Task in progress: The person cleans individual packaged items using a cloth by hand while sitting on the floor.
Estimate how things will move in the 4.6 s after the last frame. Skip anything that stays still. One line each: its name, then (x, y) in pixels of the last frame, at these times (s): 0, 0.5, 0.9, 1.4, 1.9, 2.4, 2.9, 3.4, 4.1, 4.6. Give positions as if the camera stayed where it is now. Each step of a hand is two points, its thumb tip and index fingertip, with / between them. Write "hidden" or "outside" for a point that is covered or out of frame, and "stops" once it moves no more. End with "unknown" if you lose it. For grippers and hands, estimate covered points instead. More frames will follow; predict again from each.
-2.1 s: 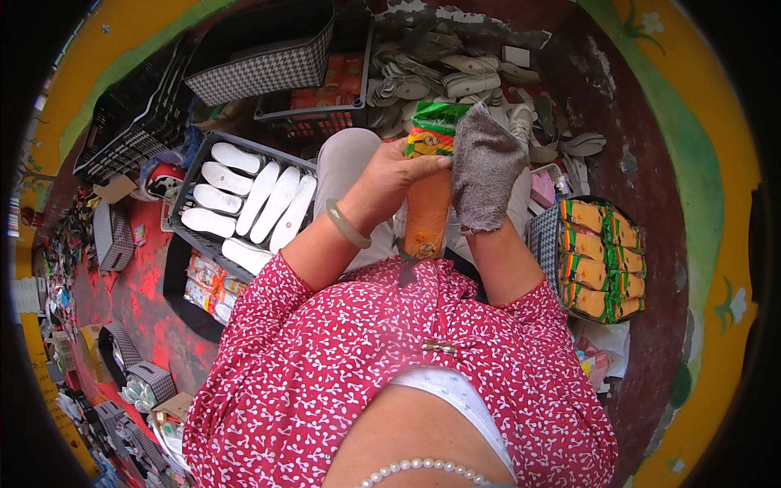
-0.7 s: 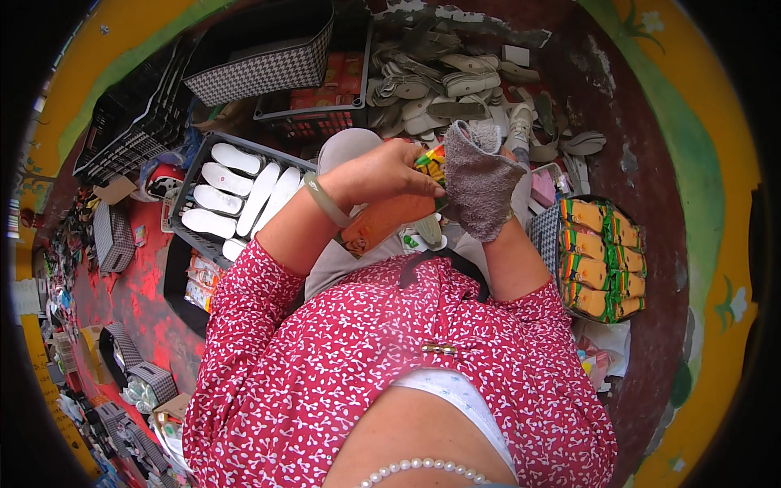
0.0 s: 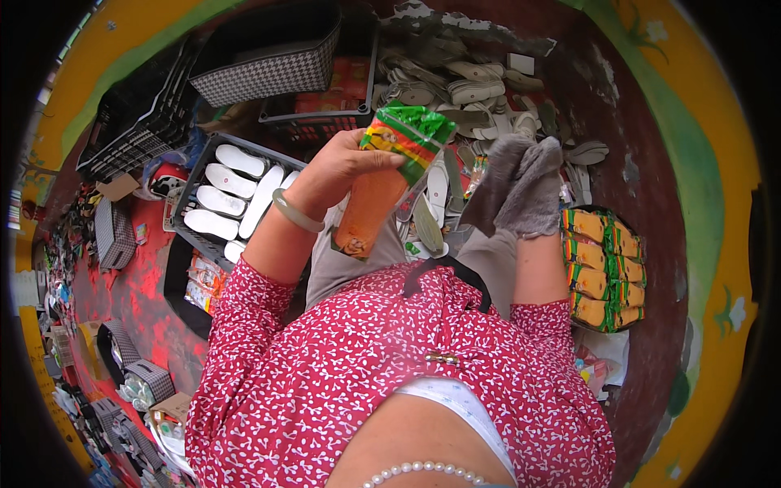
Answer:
orange insoles in green-topped plastic packet: (383, 181) (432, 181) (439, 195) (452, 196) (450, 194) (400, 203) (405, 209) (438, 179) (397, 120) (404, 181)
grey cleaning cloth: (517, 185) (470, 205) (495, 210) (502, 196) (506, 186) (484, 193) (460, 187) (475, 180) (378, 192) (429, 154)
left hand: (399, 159)/(407, 144) (449, 143)/(458, 144) (461, 176)/(463, 167) (471, 184)/(475, 171) (464, 176)/(468, 157) (439, 191)/(429, 174) (447, 188)/(439, 161) (444, 204)/(449, 144) (355, 104)/(424, 105) (390, 134)/(431, 110)
right hand: (503, 145)/(514, 130) (454, 148)/(438, 137) (475, 150)/(469, 137) (504, 122)/(489, 133) (541, 132)/(489, 121) (450, 166)/(442, 159) (467, 139)/(462, 150) (515, 125)/(498, 134) (380, 227)/(375, 172) (405, 190)/(415, 127)

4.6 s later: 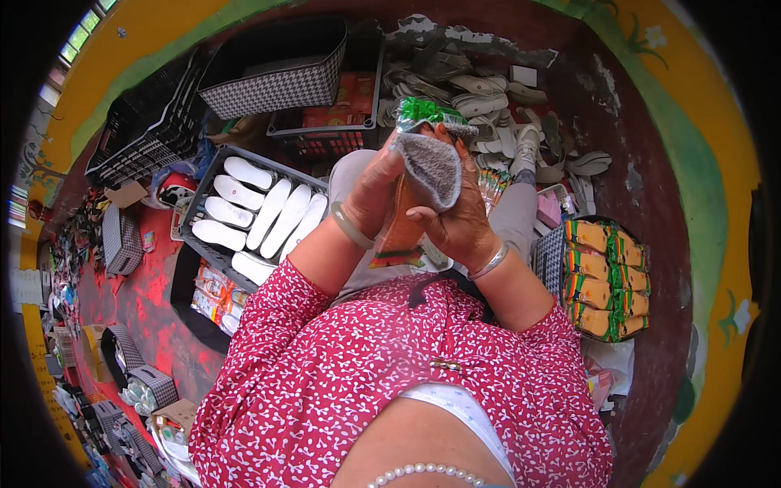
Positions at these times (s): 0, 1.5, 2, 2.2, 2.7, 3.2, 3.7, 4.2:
orange insoles in green-topped plastic packet: (406, 195) (431, 204) (403, 207) (407, 199) (398, 195) (416, 192) (405, 196) (390, 155)
grey cleaning cloth: (430, 168) (436, 120) (402, 175) (420, 155) (398, 152) (407, 120) (395, 140) (454, 159)
left hand: (392, 150)/(432, 126) (434, 173)/(449, 151) (385, 136)/(415, 128) (393, 141)/(424, 128) (371, 123)/(404, 116) (389, 125)/(425, 118) (375, 127)/(417, 119) (365, 118)/(390, 107)
right hand: (407, 204)/(416, 143) (431, 124)/(430, 121) (400, 193)/(407, 149) (407, 167)/(420, 124) (388, 172)/(393, 128) (403, 133)/(415, 96) (391, 153)/(392, 111) (475, 130)/(456, 126)

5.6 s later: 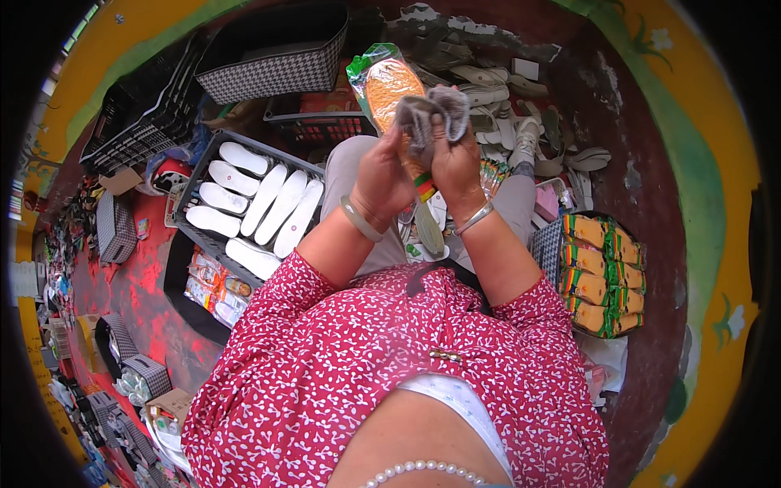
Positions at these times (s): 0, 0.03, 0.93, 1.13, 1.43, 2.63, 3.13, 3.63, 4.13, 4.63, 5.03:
orange insoles in green-topped plastic packet: (393, 110) (397, 117) (387, 119) (391, 107) (395, 107) (395, 120) (393, 117) (430, 124) (427, 137) (373, 120) (383, 115)
grey cleaning cloth: (431, 118) (438, 117) (456, 142) (427, 155) (443, 149) (445, 168) (454, 161) (456, 157) (468, 149) (485, 163) (534, 135)
left hand: (396, 120)/(430, 108) (394, 118)/(433, 109) (393, 116)/(413, 119) (403, 117)/(414, 115) (412, 122)/(425, 118) (391, 113)/(412, 109) (390, 113)/(406, 109) (429, 136)/(433, 129) (426, 140)/(442, 138) (373, 117)/(394, 108) (377, 107)/(399, 97)
right hand: (432, 117)/(453, 88) (444, 116)/(450, 97) (506, 118)/(478, 121) (459, 141)/(434, 142) (432, 161)/(429, 145) (442, 150)/(436, 135) (492, 139)/(451, 132) (456, 157)/(433, 155) (450, 147)/(443, 138) (513, 137)/(497, 140) (584, 103)/(554, 89)

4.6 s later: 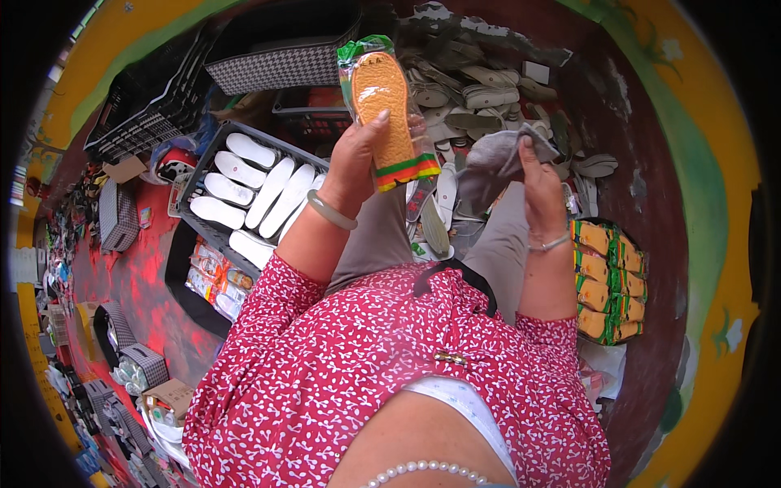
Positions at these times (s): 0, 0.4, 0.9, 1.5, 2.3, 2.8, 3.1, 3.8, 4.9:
orange insoles in green-topped plastic packet: (386, 116) (395, 112) (411, 88) (438, 106) (411, 189) (424, 184) (408, 171) (405, 124) (408, 147)
grey cleaning cloth: (495, 165) (549, 138) (403, 164) (386, 164) (393, 125) (457, 116) (482, 140) (391, 161) (488, 149)
left hand: (386, 113)/(407, 105) (391, 103)/(412, 95) (383, 94)/(428, 89) (385, 105)/(442, 108) (338, 116)/(416, 96) (426, 167)/(441, 129) (404, 147)/(423, 112) (369, 91)/(421, 90) (374, 99)/(420, 101)
right hand: (525, 139)/(508, 142) (599, 109)/(569, 94) (422, 176)/(404, 131) (417, 181)/(395, 140) (418, 144)/(404, 102) (467, 121)/(451, 100) (497, 132)/(484, 119) (415, 199)/(388, 179) (499, 139)/(486, 126)

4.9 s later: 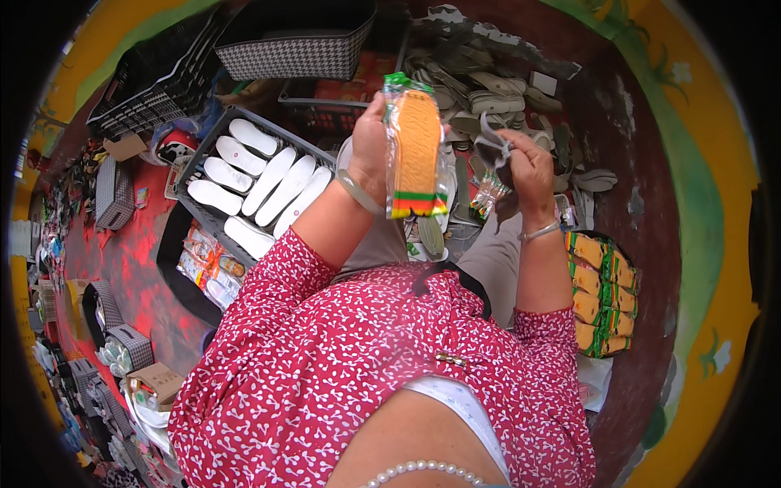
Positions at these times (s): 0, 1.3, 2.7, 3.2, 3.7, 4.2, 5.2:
orange insoles in green-topped plastic packet: (415, 146) (397, 108) (439, 104) (446, 94) (412, 108) (430, 128) (434, 193)
grey cleaning cloth: (494, 156) (438, 194) (461, 196) (461, 199) (447, 205) (488, 123) (429, 124)
left hand: (386, 96)/(432, 102) (412, 106)/(428, 96) (439, 165)/(448, 152) (426, 143)/(445, 129) (410, 112)/(434, 109) (422, 129)/(437, 121) (428, 153)/(461, 118)
right hand: (506, 147)/(495, 133) (447, 162)/(439, 172) (482, 158)/(473, 155) (485, 159)/(473, 155) (469, 165)/(455, 164) (503, 126)/(503, 95) (432, 169)/(439, 131)

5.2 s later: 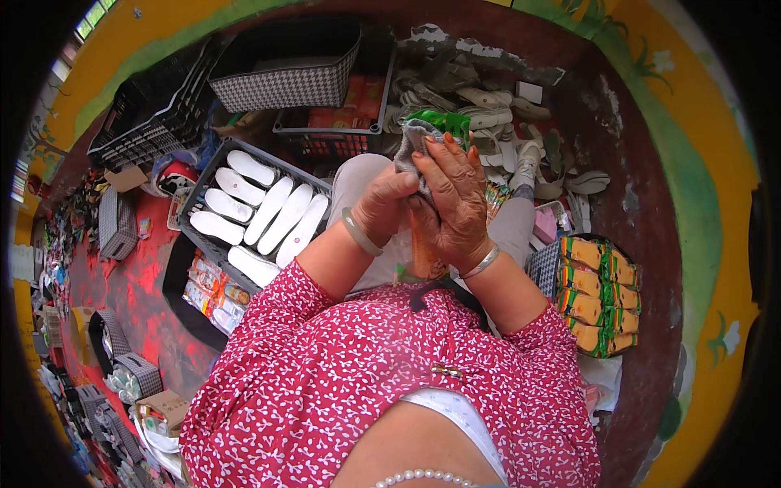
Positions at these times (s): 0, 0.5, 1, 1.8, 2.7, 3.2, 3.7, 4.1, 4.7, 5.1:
orange insoles in green-topped plastic packet: (423, 213) (426, 207) (417, 196) (444, 189) (411, 206) (406, 187) (417, 208) (423, 204) (413, 196) (387, 158)
grey cleaning cloth: (415, 149) (458, 142) (494, 135) (460, 194) (438, 146) (482, 168) (415, 130) (455, 158) (412, 119) (396, 194)
left hand: (415, 177)/(445, 140) (430, 185)/(450, 163) (422, 167)/(437, 145) (436, 208)/(460, 184) (424, 191)/(443, 164) (400, 146)/(422, 129) (384, 128)/(437, 128) (417, 158)/(437, 149) (388, 123)/(422, 118) (351, 114)/(390, 108)
right hand: (420, 191)/(424, 154) (463, 144)/(465, 123) (497, 143)/(493, 123) (463, 135)/(453, 142) (446, 138)/(443, 127) (510, 136)/(490, 127) (414, 158)/(420, 126) (462, 125)/(448, 130) (417, 154)/(411, 125) (417, 223)/(398, 206)

